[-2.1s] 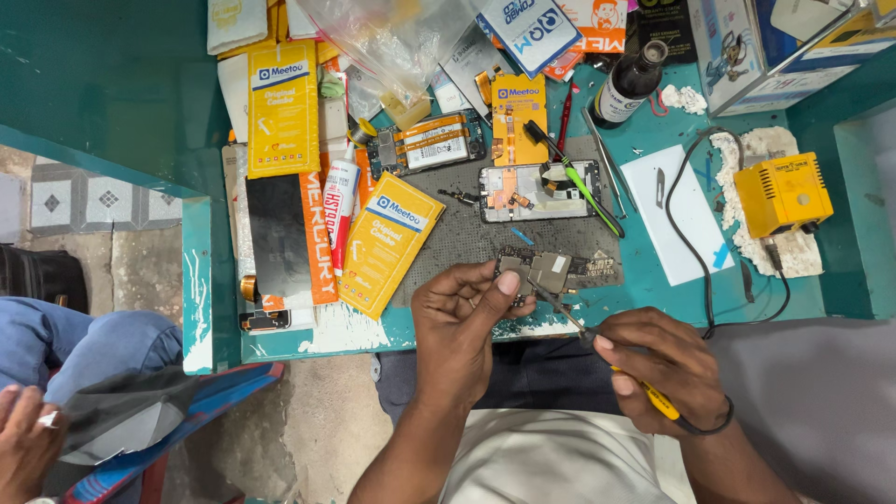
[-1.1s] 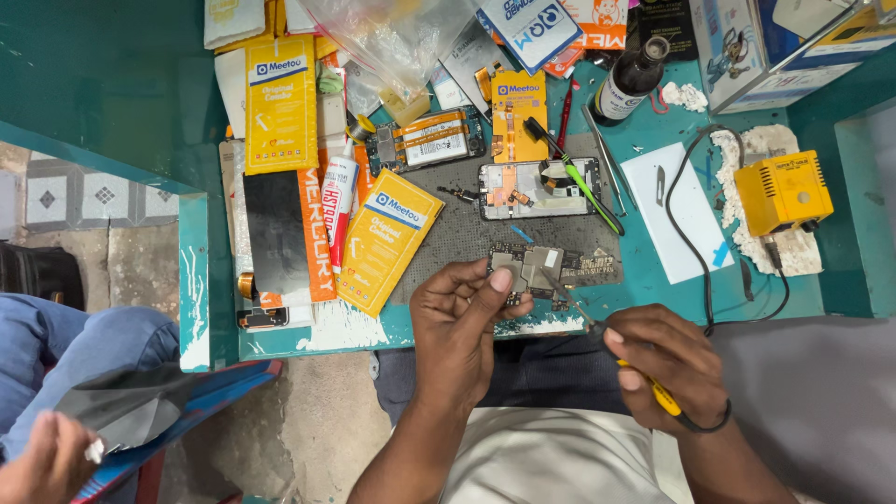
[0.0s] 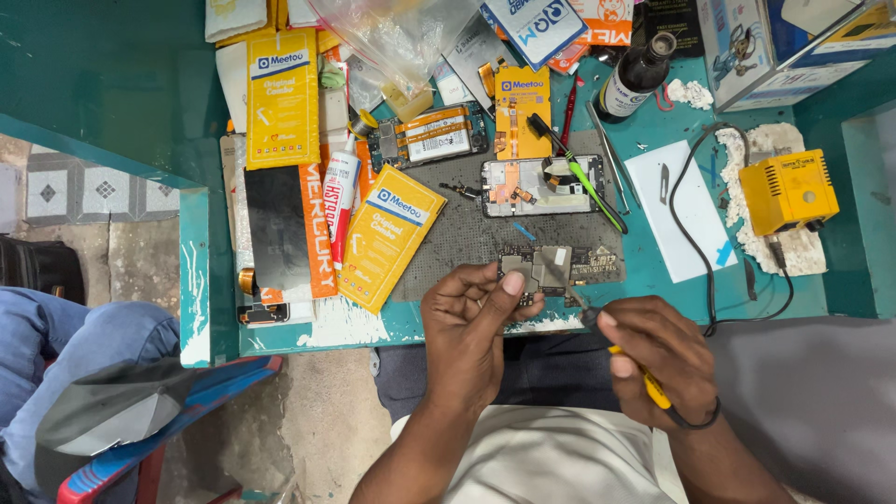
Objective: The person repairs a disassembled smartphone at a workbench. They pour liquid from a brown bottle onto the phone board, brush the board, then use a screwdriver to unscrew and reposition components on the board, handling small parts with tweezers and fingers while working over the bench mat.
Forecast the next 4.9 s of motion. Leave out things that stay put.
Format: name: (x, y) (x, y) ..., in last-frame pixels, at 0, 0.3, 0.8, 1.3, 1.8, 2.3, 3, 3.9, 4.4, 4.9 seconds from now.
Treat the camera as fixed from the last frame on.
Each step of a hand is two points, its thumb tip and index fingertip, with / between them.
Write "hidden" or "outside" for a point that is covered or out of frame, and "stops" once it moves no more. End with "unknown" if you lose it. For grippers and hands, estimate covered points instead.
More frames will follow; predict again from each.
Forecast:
phone circuit board with metal shields: (538, 272) (530, 267) (530, 265) (520, 277) (517, 269) (537, 271) (554, 278) stops
yellow-handled soldering iron: (612, 343) (624, 333) (623, 347) (645, 351) (663, 339) (628, 353) (620, 350) (642, 340) (619, 347) (614, 350)
left hand: (513, 282)/(505, 274) (505, 281)/(497, 269) (502, 274)/(496, 264) (494, 272)/(491, 257) (527, 282)/(502, 247) (533, 292)/(519, 257) (543, 306)/(522, 247) (538, 304)/(495, 227) stops
right hand: (611, 346)/(604, 317) (628, 343)/(622, 313) (620, 353)/(617, 326) (648, 390)/(639, 337) (679, 393)/(660, 330) (631, 378)/(628, 341) (620, 363)/(612, 333) (645, 351)/(636, 320) (624, 362)/(616, 330) (619, 362)/(607, 330)

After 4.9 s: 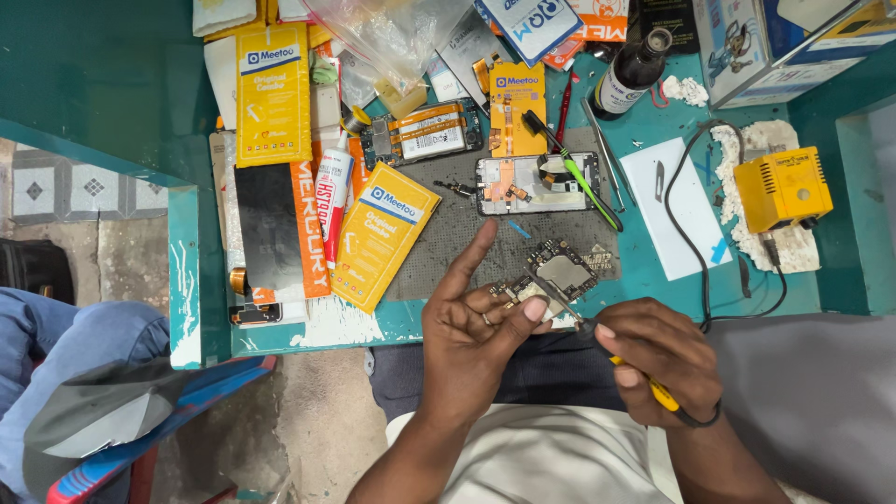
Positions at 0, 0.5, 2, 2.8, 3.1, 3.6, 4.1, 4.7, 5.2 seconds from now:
phone circuit board with metal shields: (550, 280) (546, 277) (544, 274) (540, 271) (539, 272) (546, 275) (532, 265) (493, 266) (527, 270)
yellow-handled soldering iron: (609, 349) (639, 330) (633, 331) (623, 333) (614, 336) (612, 334) (623, 326) (653, 337) (643, 343)
left hand: (539, 305)/(490, 226) (536, 303)/(489, 226) (535, 299)/(499, 229) (533, 298)/(494, 226) (534, 296)/(493, 224) (537, 298)/(493, 224) (523, 291)/(484, 227) (515, 272)/(486, 238) (528, 289)/(524, 252)
right hand: (614, 361)/(602, 329) (658, 347)/(635, 303) (622, 332)/(634, 313) (601, 337)/(612, 328) (593, 341)/(602, 331) (601, 342)/(604, 319) (614, 328)/(620, 309) (661, 350)/(656, 317) (639, 357)/(644, 324)

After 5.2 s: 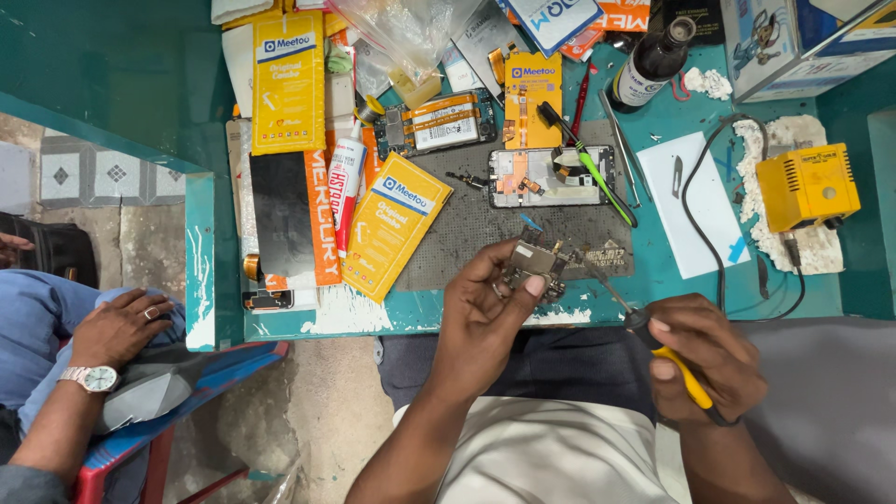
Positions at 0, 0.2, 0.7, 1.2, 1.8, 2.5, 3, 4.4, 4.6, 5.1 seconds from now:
phone circuit board with metal shields: (538, 265) (544, 273) (557, 277) (560, 279) (554, 274) (552, 273) (547, 276) (602, 341) (589, 325) (565, 281)
yellow-handled soldering iron: (654, 342) (636, 342) (630, 334) (620, 342) (632, 327) (626, 334) (626, 327) (693, 303) (687, 294) (654, 256)
left hand: (538, 283)/(535, 246) (548, 294)/(534, 238) (553, 313)/(541, 264) (552, 321)/(541, 271) (546, 314)/(536, 270) (546, 309)/(535, 268) (540, 308)/(530, 267) (568, 319)/(560, 345) (566, 310)/(558, 321) (575, 330)/(555, 299)
right hand: (650, 355)/(656, 322) (626, 351)/(636, 325) (616, 339)/(627, 323) (606, 356)/(615, 334) (617, 333)/(626, 313) (612, 340)/(620, 322) (617, 335)/(623, 315) (606, 402)/(684, 327) (607, 368)/(682, 311) (619, 287)/(657, 270)

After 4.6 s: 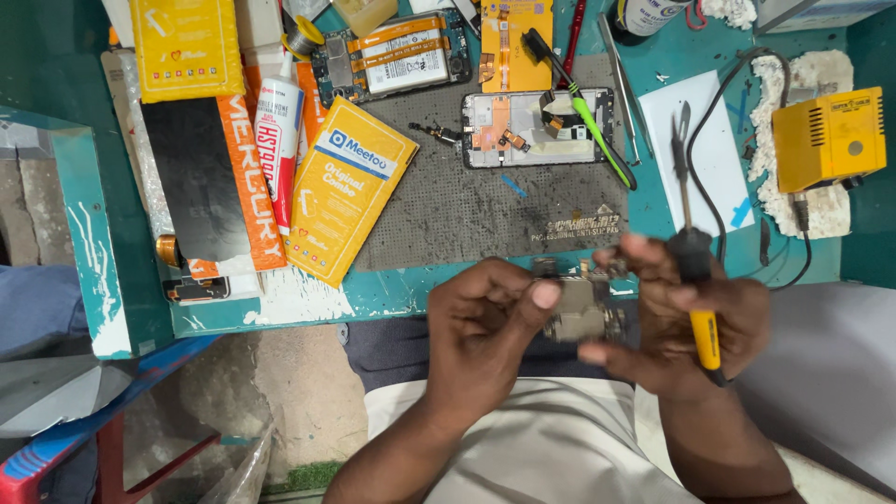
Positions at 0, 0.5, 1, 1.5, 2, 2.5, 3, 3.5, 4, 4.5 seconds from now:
phone circuit board with metal shields: (581, 305) (553, 254) (565, 259) (540, 247) (538, 236) (541, 230) (548, 224) (553, 226) (567, 237) (548, 226)
yellow-handled soldering iron: (694, 270) (652, 222) (673, 208) (741, 258) (616, 319) (612, 311) (596, 327) (602, 316) (600, 318) (608, 305)
left hand: (556, 289)/(545, 300) (565, 309)/(544, 280) (534, 300)/(522, 226) (509, 279)/(501, 255) (505, 274)/(494, 248) (511, 277)/(501, 247) (516, 273)/(504, 242) (524, 275)/(516, 243) (530, 281)/(523, 251) (519, 275)/(510, 245)
right hand: (600, 352)/(687, 290) (611, 256)/(654, 237) (623, 242)/(671, 224) (766, 338)/(727, 259) (617, 346)/(628, 305) (600, 327)/(618, 304) (586, 341)/(598, 318) (593, 337)/(604, 306) (595, 338)/(598, 306) (608, 316)/(610, 292)

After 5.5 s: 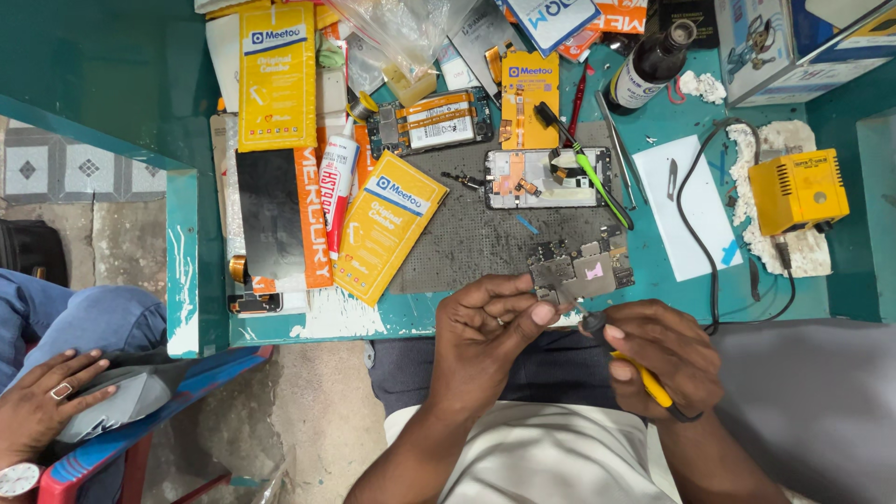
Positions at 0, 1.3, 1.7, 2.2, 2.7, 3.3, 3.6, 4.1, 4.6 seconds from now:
phone circuit board with metal shields: (575, 272) (553, 246) (536, 242) (539, 245) (541, 249) (537, 248) (534, 246) stops
yellow-handled soldering iron: (608, 343) (606, 332) (613, 309) (603, 317) (601, 309) (597, 320) (584, 333) stops
left hand: (542, 310)/(534, 286) (527, 283)/(516, 256) (516, 279)/(502, 255) (517, 284)/(502, 261) (523, 290)/(507, 266) (518, 284)/(503, 260) stops
right hand: (616, 352)/(616, 329) (596, 348)/(608, 321) (600, 324)/(616, 293) (588, 337)/(604, 301) (585, 325)/(601, 295) (581, 333)/(592, 307) (567, 352)/(576, 322) (567, 341)/(575, 319) (570, 337)/(582, 318)

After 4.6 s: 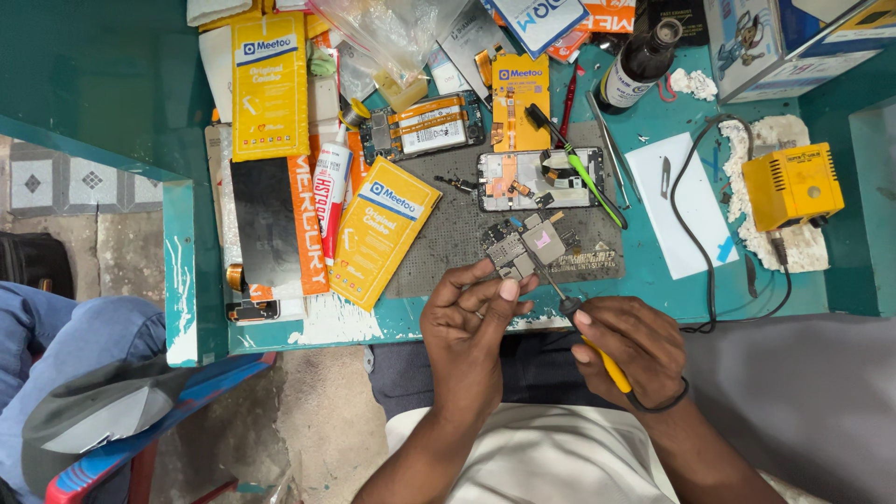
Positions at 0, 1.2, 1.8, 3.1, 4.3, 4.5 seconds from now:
phone circuit board with metal shields: (525, 246) (517, 247) (541, 252) (544, 278) stops
yellow-handled soldering iron: (584, 329) (596, 319) (598, 313) (622, 275) (611, 317) (610, 320)
left hand: (509, 286)/(494, 266) (503, 286)/(489, 266) (521, 292)/(507, 273) (523, 294)/(521, 279) (527, 303)/(521, 282) (529, 302)/(523, 281)
right hand: (567, 338)/(579, 318) (587, 329)/(598, 303) (589, 323)/(599, 293) (594, 300)/(618, 267) (621, 330)/(613, 304) (618, 334)/(609, 307)

